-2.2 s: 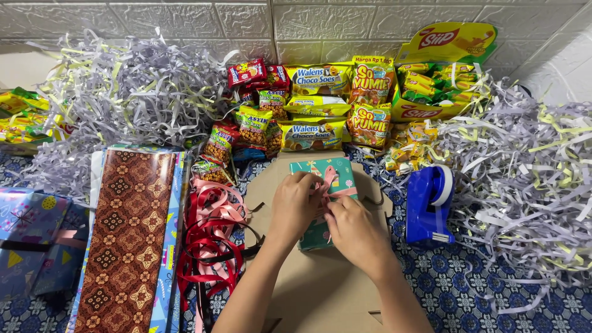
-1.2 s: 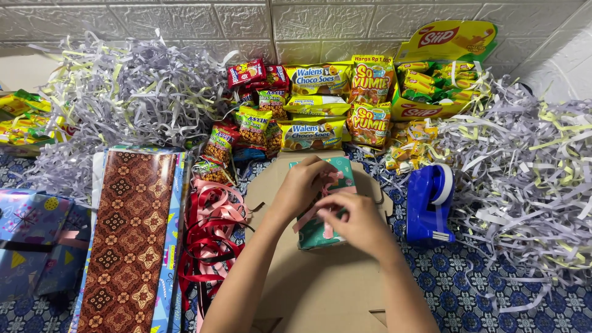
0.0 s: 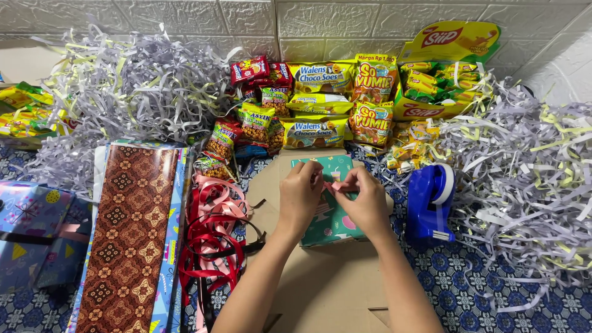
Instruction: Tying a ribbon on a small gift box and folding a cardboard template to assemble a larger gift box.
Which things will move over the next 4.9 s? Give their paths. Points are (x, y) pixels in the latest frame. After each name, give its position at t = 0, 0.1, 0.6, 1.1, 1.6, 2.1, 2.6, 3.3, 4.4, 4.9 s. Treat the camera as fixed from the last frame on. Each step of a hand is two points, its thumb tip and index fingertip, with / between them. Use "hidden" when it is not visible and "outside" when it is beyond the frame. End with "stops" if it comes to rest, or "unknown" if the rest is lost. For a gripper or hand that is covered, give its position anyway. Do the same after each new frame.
left hand: (319, 176)/(320, 169) (319, 178)/(319, 171) (317, 179)/(319, 172) (321, 182)/(324, 174) (320, 194)/(333, 180) (319, 189)/(337, 174) (287, 176)/(272, 167) (294, 181)/(285, 161) (316, 215)/(284, 161) (297, 187)/(286, 167)
right hand: (333, 190)/(344, 185) (334, 192)/(351, 187) (338, 197)/(359, 195) (326, 203)/(326, 188) (316, 236)/(320, 208) (314, 241)/(324, 208) (365, 175)/(362, 159) (357, 183)/(355, 165) (357, 191)/(362, 156) (354, 181)/(356, 158)

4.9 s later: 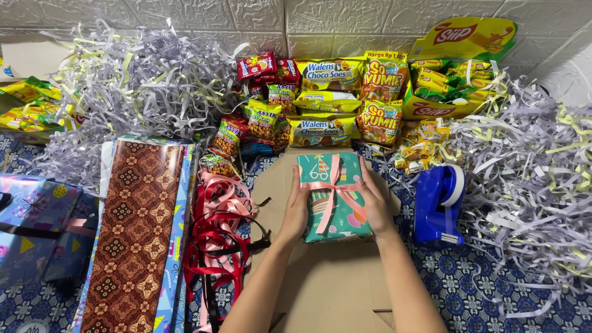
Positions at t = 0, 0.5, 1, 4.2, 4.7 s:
small teal gift box: (334, 197) (335, 197) (336, 196) (562, 292) (548, 283)
pink ribbon: (333, 188) (333, 188) (333, 188) (574, 284) (570, 278)
left hand: (306, 184)/(296, 164) (304, 182)/(296, 163) (272, 178)/(270, 163) (278, 203)/(263, 193) (276, 209)/(256, 195)
right hand: (364, 179)/(367, 156) (362, 178)/(362, 159) (357, 185)/(369, 170) (585, 293)/(583, 280) (371, 226)/(395, 209)

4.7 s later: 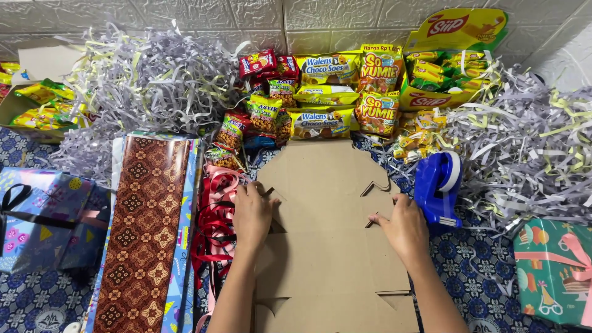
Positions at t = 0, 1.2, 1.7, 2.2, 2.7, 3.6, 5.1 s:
cardboard box template: (330, 246) (332, 239) (329, 191) (318, 197) stops
left hand: (277, 202)/(258, 188) (264, 191)/(251, 185) (272, 188)/(271, 176) (331, 226)/(334, 202) (333, 226)/(340, 200) (341, 221)/(357, 206) (343, 223)/(353, 202)
right hand: (372, 217)/(396, 200) (396, 210)/(401, 200) (402, 145)/(408, 140) (370, 128)/(382, 122) (370, 214)/(388, 196) (377, 212)/(393, 201) (358, 225)/(367, 196)

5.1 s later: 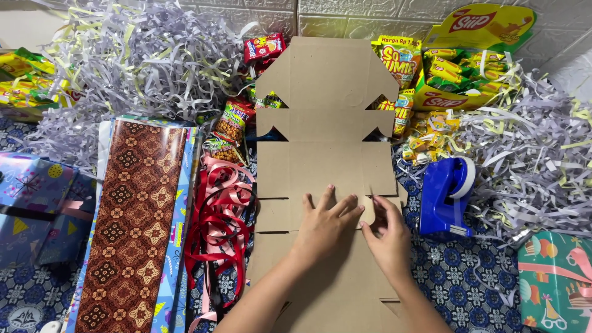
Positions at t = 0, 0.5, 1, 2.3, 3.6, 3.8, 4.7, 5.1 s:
left hand: (348, 224)/(360, 203) (323, 224)/(341, 204) (338, 217)/(342, 204) (344, 233)/(354, 200) (334, 224)/(353, 204) (332, 226)/(355, 205) (358, 226)/(361, 213) (352, 226)/(361, 212)
right hand: (363, 227)/(376, 198) (360, 234)/(356, 205) (363, 239)/(353, 213) (364, 229)/(361, 217) (370, 237)/(356, 216) (377, 229)/(371, 215) (373, 223)/(373, 209) (373, 223)/(371, 199)

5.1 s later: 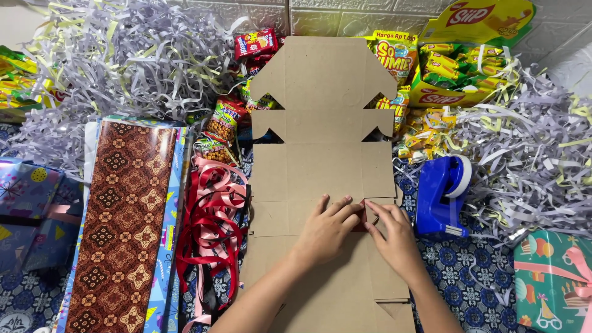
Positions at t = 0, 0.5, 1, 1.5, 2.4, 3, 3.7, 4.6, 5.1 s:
left hand: (347, 229)/(357, 215) (347, 230)/(354, 225) (354, 234)/(360, 211) (352, 232)/(359, 211) (352, 231)/(344, 207) (278, 223)/(255, 205) (278, 226)/(255, 207) (273, 214)/(260, 200) (278, 213)/(274, 207)
right hand: (369, 226)/(367, 202) (367, 227)/(361, 204) (368, 232)/(364, 207) (366, 240)/(363, 221) (360, 225)/(367, 218) (359, 224)/(366, 206) (362, 184)/(394, 162) (361, 166)/(387, 146) (308, 237)/(312, 213)

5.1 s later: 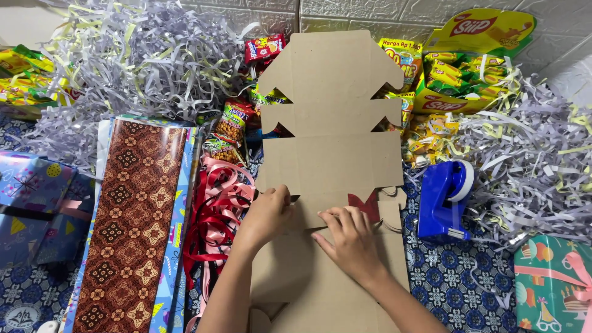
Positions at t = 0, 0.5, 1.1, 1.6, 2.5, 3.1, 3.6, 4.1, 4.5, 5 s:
left hand: (288, 210)/(284, 205) (290, 202)/(288, 201) (310, 200)/(304, 183) (306, 202)/(304, 204) (317, 209)/(306, 204) (311, 216)/(305, 200) (308, 210)/(309, 206) (308, 209)/(310, 203) (309, 215)/(311, 199) (313, 213)/(314, 203)
right hand: (318, 234)/(322, 211) (309, 230)/(311, 213) (317, 226)/(314, 217) (311, 222)/(320, 230) (320, 219)/(317, 209) (320, 221)/(321, 214) (330, 220)/(326, 205) (334, 224)/(329, 206) (338, 229)/(331, 208) (347, 232)/(352, 206)

